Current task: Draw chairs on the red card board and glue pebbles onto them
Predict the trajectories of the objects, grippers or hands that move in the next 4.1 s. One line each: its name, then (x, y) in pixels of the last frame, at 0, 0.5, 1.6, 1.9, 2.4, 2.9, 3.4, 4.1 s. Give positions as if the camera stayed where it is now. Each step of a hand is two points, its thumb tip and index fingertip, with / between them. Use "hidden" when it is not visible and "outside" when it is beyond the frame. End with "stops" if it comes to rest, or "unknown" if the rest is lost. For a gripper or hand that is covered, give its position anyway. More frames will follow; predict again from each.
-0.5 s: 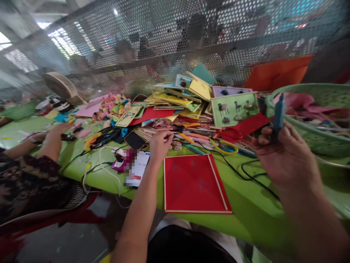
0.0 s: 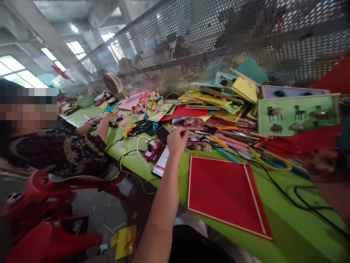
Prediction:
blue marker: outside (340, 134) (257, 160) (258, 161) (249, 162) (247, 151) (194, 128) (191, 132)
left hand: (187, 131)/(187, 134) (188, 152)/(192, 152) (231, 150)/(227, 151) (232, 152)/(228, 152) (238, 156)/(232, 156) (226, 144)/(222, 145) (189, 129)/(186, 127) (230, 144)/(230, 142)

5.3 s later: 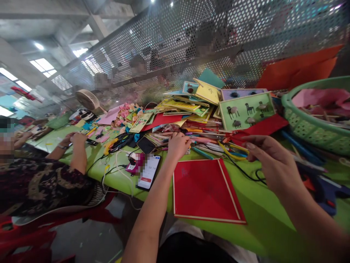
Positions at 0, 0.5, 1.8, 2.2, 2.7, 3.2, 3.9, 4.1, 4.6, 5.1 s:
white marker with teal end: hidden hidden (213, 146) (219, 151) (217, 161) (228, 157) (218, 159) (217, 162) (222, 170) (223, 171)
left hand: (190, 141)/(190, 142) (205, 143)/(206, 143) (204, 139)/(206, 140) (208, 146)/(211, 145) (208, 161)/(202, 164) (176, 161)/(176, 169) (179, 189)/(182, 192) (178, 193)/(181, 198) stops
right hand: (245, 144)/(243, 140) (246, 143)/(244, 140) (246, 144)/(244, 140) (227, 154)/(225, 149) (221, 163)/(218, 164) (234, 161)/(233, 160) (219, 160)/(221, 165) (217, 165)/(217, 163) (217, 169)/(219, 168) (218, 170)/(218, 170)

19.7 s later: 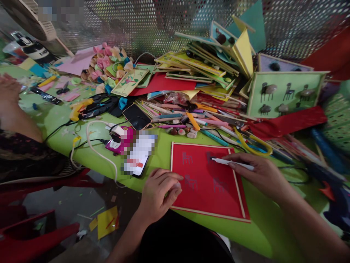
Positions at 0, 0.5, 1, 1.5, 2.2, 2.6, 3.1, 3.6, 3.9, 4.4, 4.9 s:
white marker with teal end: (232, 164) (232, 163) (232, 164) (232, 163) (233, 163) (232, 163) (233, 164) (233, 163) (233, 163) (233, 163) (248, 157)
right hand: (228, 162)/(222, 159) (227, 162)/(222, 160) (226, 162)/(221, 160) (227, 161)/(222, 160) (227, 161)/(222, 159) (227, 162)/(222, 160) (227, 162)/(222, 161) (228, 162)/(222, 161) (228, 161)/(222, 160) (227, 161)/(222, 160) (243, 159)/(243, 155)

